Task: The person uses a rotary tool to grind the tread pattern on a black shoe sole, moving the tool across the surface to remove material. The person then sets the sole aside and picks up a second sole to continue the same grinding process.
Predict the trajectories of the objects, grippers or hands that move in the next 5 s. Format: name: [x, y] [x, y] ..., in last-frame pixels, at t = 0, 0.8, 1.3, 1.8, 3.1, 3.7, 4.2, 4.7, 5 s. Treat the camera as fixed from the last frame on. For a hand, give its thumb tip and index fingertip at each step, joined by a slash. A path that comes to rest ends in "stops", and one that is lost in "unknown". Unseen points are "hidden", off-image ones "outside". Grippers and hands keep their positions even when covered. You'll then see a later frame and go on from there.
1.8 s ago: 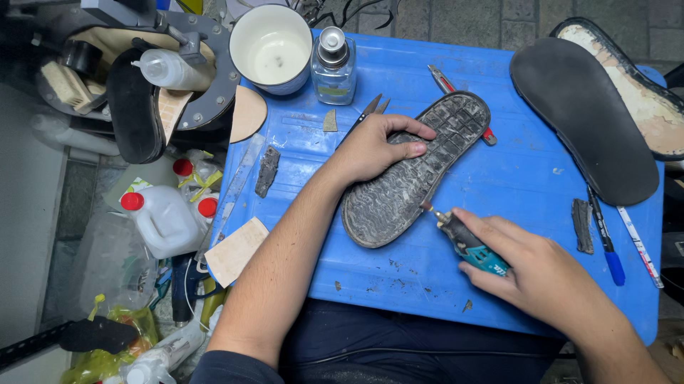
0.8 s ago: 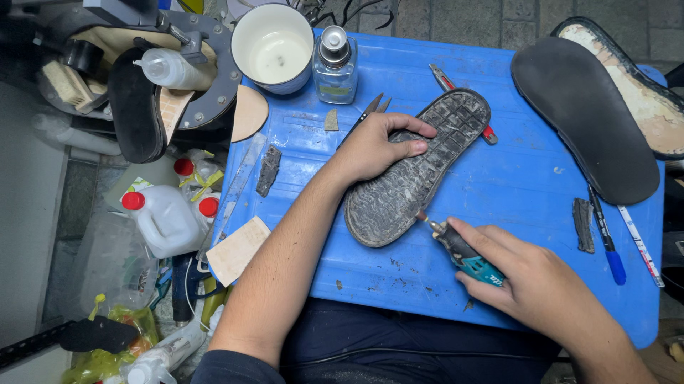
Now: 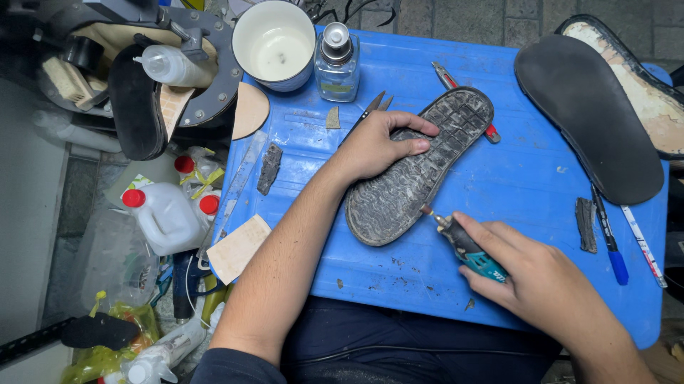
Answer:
black shoe sole with grid pattern: [420, 166] [420, 166] [420, 167] [420, 166] [424, 153] [424, 152] [423, 152] [424, 152] [435, 137]
teal and black rotary tool: [485, 265] [501, 237] [502, 236] [489, 257] [490, 273] [487, 275] [485, 275] [487, 271] [519, 261]
left hand: [430, 147]/[437, 131] [428, 148]/[435, 132] [428, 148]/[435, 134] [429, 147]/[437, 131] [430, 139]/[429, 115] [430, 138]/[429, 115] [431, 137]/[430, 115] [430, 138]/[430, 114] [432, 147]/[438, 108]
right hand: [462, 276]/[455, 212] [476, 253]/[471, 188] [476, 256]/[468, 190] [469, 275]/[456, 213] [469, 286]/[454, 222] [466, 285]/[450, 222] [462, 285]/[446, 226] [462, 282]/[452, 216] [491, 272]/[493, 207]

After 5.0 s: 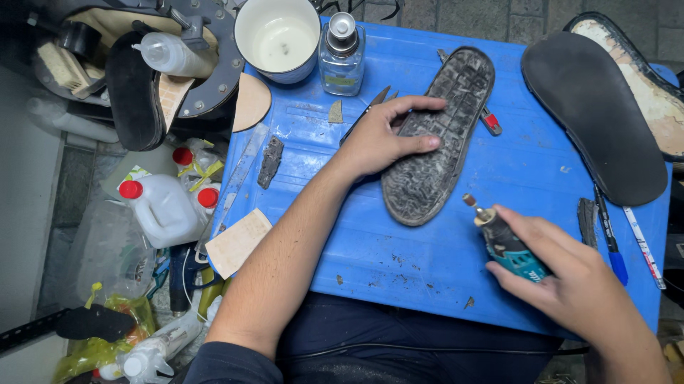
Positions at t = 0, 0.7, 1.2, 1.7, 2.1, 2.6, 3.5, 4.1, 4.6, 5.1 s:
teal and black rotary tool: [520, 262] [531, 251] [512, 253] [507, 255] [505, 261] [503, 258] [526, 247] [502, 220] [495, 230] [497, 229]
left hand: [436, 145]/[444, 107] [441, 156]/[450, 122] [436, 177]/[449, 139] [433, 178]/[446, 143] [433, 179]/[445, 148] [431, 179]/[444, 148] [431, 167]/[438, 91] [428, 157]/[461, 99] [420, 158]/[458, 105] [420, 158]/[459, 103]
right hand: [492, 273]/[496, 208] [504, 262]/[514, 199] [484, 266]/[483, 201] [479, 265]/[478, 202] [476, 272]/[471, 207] [476, 270]/[473, 205] [501, 259]/[503, 195] [492, 238]/[484, 179] [480, 248]/[466, 188] [489, 248]/[472, 189]

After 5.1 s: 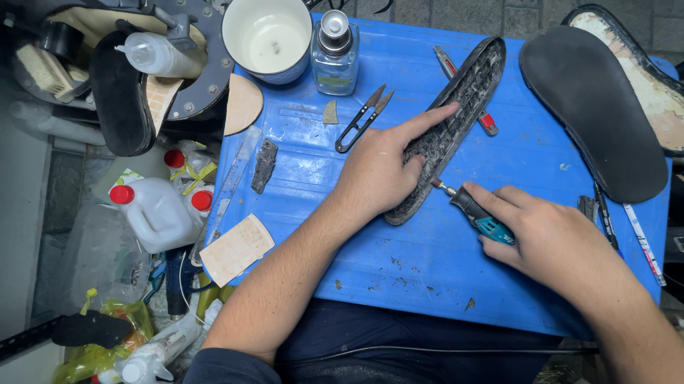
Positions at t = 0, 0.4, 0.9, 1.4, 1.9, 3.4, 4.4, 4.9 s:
black shoe sole with grid pattern: [447, 130] [448, 132] [448, 133] [448, 133] [447, 109] [454, 90] [458, 95] [452, 115]
teal and black rotary tool: [494, 228] [487, 241] [485, 245] [486, 245] [517, 239] [482, 224] [485, 217] [484, 228]
left hand: [415, 157]/[455, 101] [418, 157]/[458, 100] [414, 160]/[457, 104] [415, 162]/[456, 104] [423, 140]/[420, 97] [424, 140]/[428, 74] [423, 144]/[430, 79] [421, 151]/[434, 87]
right hand: [486, 247]/[468, 187] [480, 259]/[458, 200] [480, 262]/[457, 202] [479, 262]/[457, 198] [489, 253]/[488, 184] [472, 241]/[453, 181] [482, 238]/[460, 173] [474, 249]/[452, 183]

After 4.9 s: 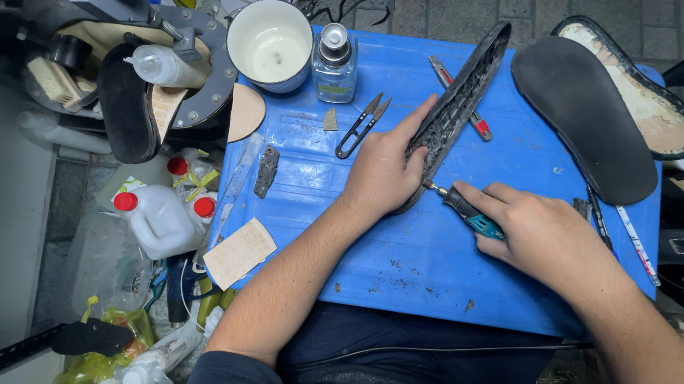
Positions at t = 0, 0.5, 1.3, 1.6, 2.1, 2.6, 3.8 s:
black shoe sole with grid pattern: [452, 117] [451, 116] [450, 116] [449, 115] [423, 81] [430, 102] [422, 102]
teal and black rotary tool: [485, 226] [482, 228] [479, 236] [476, 241] [524, 226] [531, 217] [509, 222]
left hand: [423, 152]/[435, 91] [421, 152]/[432, 92] [423, 151]/[434, 88] [423, 151]/[431, 89] [418, 124]/[407, 92] [410, 155]/[434, 93] [399, 120]/[440, 115]
right hand: [476, 246]/[453, 183] [477, 248]/[454, 188] [469, 255]/[445, 194] [464, 258]/[439, 195] [501, 238]/[503, 175] [542, 203]/[511, 170] [486, 228]/[483, 180]

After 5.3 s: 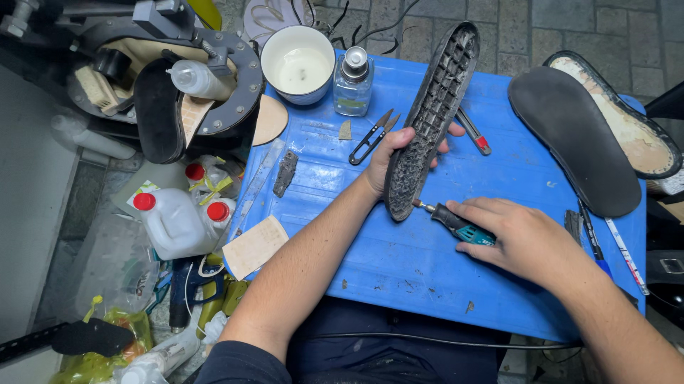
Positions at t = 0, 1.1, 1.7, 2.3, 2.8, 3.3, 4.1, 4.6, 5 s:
left hand: [408, 129]/[450, 127] [402, 123]/[451, 110] [405, 126]/[453, 115] [409, 131]/[454, 121] [412, 128]/[438, 90] [422, 130]/[435, 77] [410, 128]/[428, 77] stops

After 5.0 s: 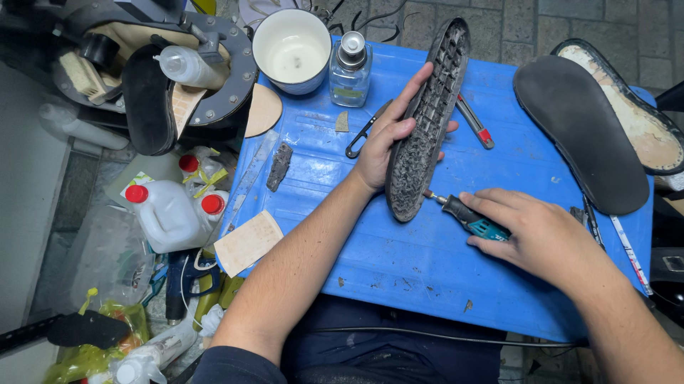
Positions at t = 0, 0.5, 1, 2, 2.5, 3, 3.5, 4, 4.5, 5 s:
black shoe sole with grid pattern: [429, 118] [427, 110] [428, 110] [396, 90] [408, 96] stops
teal and black rotary tool: [487, 228] [483, 232] [483, 232] [503, 230] [494, 212] [493, 199] [490, 205] stops
left hand: [410, 123]/[427, 64] [411, 130]/[421, 63] [411, 131]/[419, 61] [400, 161]/[419, 78] [405, 152]/[439, 99] [400, 136]/[436, 96] [380, 137]/[429, 96] [392, 124]/[423, 87] [387, 125]/[428, 93] [388, 120]/[429, 96]
right hand: [466, 245]/[458, 199] [464, 251]/[455, 200] [463, 251]/[454, 201] [475, 244]/[475, 191] [471, 225]/[467, 175] [472, 215]/[466, 165] [470, 219]/[462, 170] [471, 219]/[464, 169] stops

